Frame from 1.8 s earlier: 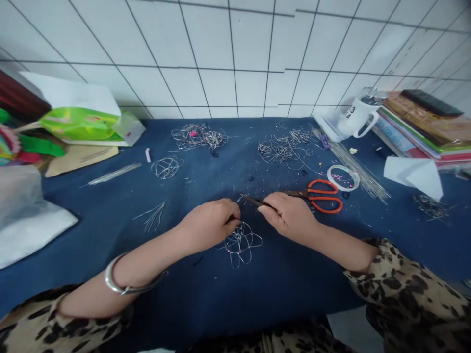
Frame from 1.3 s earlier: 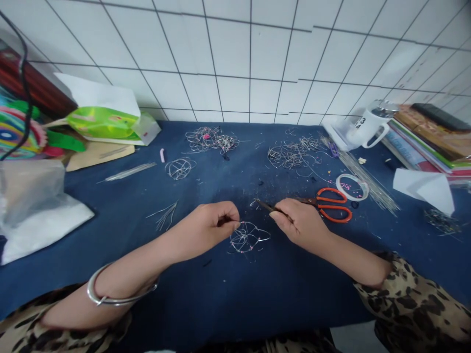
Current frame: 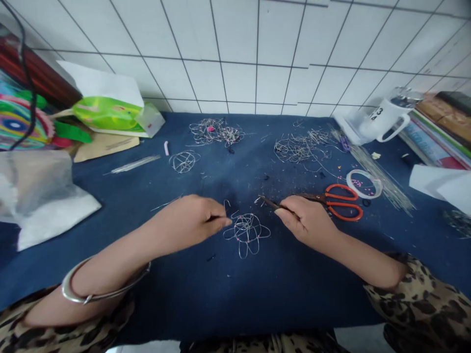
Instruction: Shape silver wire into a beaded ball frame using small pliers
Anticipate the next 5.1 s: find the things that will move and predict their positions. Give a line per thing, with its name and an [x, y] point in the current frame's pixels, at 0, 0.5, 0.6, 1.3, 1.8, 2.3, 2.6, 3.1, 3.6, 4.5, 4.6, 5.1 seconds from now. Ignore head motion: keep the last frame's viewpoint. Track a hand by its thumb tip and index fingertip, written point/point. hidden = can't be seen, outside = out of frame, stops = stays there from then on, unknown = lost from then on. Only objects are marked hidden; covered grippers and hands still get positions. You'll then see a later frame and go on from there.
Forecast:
left hand: [229, 220]/[220, 230] [232, 227]/[221, 238] [229, 220]/[228, 224] [222, 211]/[221, 216] [230, 218]/[231, 223] [241, 272]/[240, 280] [233, 290]/[230, 291] [225, 275]/[222, 272] [227, 220]/[234, 224] [241, 218]/[236, 225] [239, 218]/[234, 226] [237, 213]/[237, 220]

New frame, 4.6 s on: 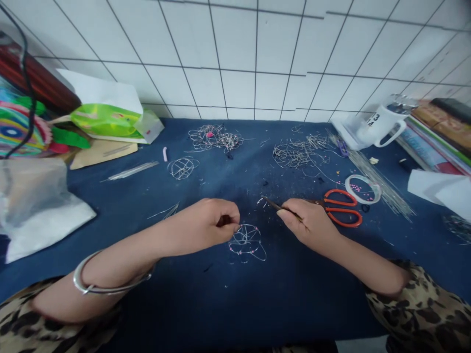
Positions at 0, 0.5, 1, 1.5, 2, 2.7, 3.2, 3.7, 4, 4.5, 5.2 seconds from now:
beaded silver wire frame with petal loops: [246, 241] [248, 236] [252, 240] [251, 236] [252, 239] [254, 243] [245, 233] [246, 233] [248, 231] [247, 230] [240, 231]
left hand: [237, 228]/[232, 236] [235, 223]/[235, 229] [244, 229]/[246, 229] [238, 224]/[249, 216] [242, 227]/[256, 215] [252, 234]/[259, 220] [238, 218]/[248, 218] [239, 216]/[245, 216] [241, 216]/[244, 215] [242, 216]/[248, 213] [235, 215]/[242, 218]

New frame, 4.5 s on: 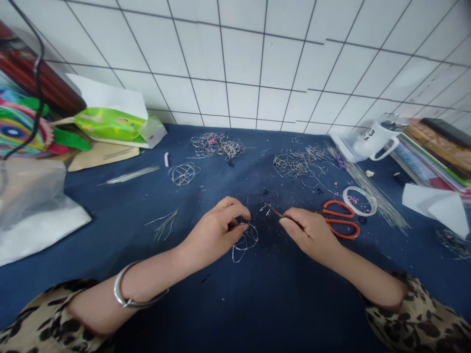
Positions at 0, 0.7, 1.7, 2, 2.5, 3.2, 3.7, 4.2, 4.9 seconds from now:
beaded silver wire frame with petal loops: [246, 239] [239, 240] [253, 236] [256, 239] [253, 236] [256, 229] [261, 234] stops
left hand: [243, 225]/[250, 223] [236, 224]/[243, 228] [251, 225]/[253, 223] [250, 227]/[250, 228] [245, 229]/[254, 221] [252, 226]/[250, 223] [258, 233]/[253, 227] [257, 235]/[256, 224] [257, 226]/[255, 227]

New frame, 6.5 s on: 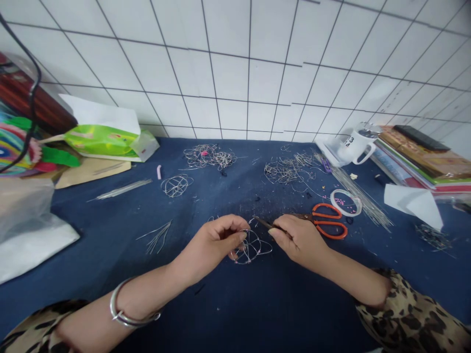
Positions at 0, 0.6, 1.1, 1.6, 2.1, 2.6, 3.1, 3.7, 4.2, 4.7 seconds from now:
small dark pliers: [269, 226] [269, 226] [267, 228] [267, 229] [276, 227] [268, 239] [267, 242] [268, 241] stops
beaded silver wire frame with petal loops: [248, 246] [247, 248] [248, 254] [246, 260] [246, 256] [246, 254] [245, 254] [244, 258] [246, 256] [246, 251]
left hand: [248, 234]/[249, 233] [244, 239]/[244, 236] [247, 243]/[248, 240] [246, 248]/[247, 246] [247, 243]/[246, 243] stops
right hand: [273, 230]/[276, 234] [273, 231]/[277, 236] [271, 232]/[276, 238] [271, 232]/[280, 232] [282, 230]/[290, 229] [274, 243]/[281, 243] stops

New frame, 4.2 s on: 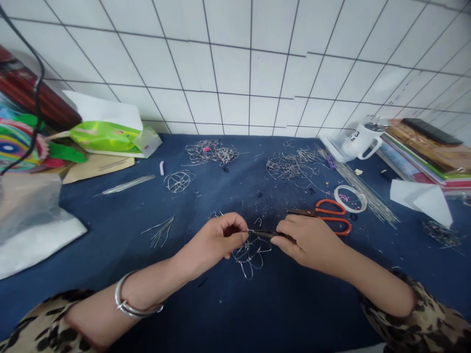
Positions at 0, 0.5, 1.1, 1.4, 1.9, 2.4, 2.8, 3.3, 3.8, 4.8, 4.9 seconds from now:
beaded silver wire frame with petal loops: [248, 250] [248, 246] [251, 239] [250, 241] [251, 240] [250, 239] [250, 243] [251, 239] [250, 238] [248, 245] [246, 249]
left hand: [249, 233]/[248, 235] [247, 234]/[246, 237] [244, 230]/[242, 229] [243, 229]/[246, 226] [247, 228]/[245, 226] [243, 225]/[242, 226] [240, 241]/[254, 227] [241, 227]/[246, 224] [237, 219]/[239, 217] [250, 237]/[251, 233] [250, 238]/[250, 234]

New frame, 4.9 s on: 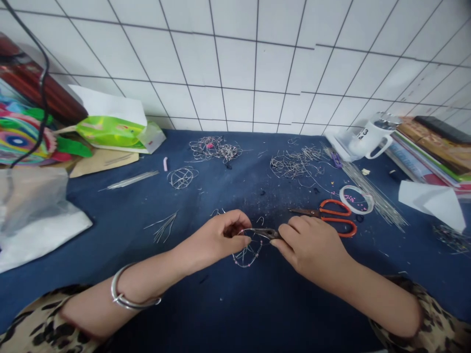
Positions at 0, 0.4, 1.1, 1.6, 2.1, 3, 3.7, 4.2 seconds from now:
beaded silver wire frame with petal loops: [247, 248] [244, 250] [244, 246] [241, 245] [242, 243] [241, 249] [246, 242] [248, 238]
left hand: [252, 238]/[252, 234] [236, 239]/[254, 229] [243, 236]/[250, 234] [245, 232]/[251, 232] [248, 231]/[252, 227] [244, 237]/[247, 229] [246, 232]/[244, 228] [235, 233]/[244, 223]

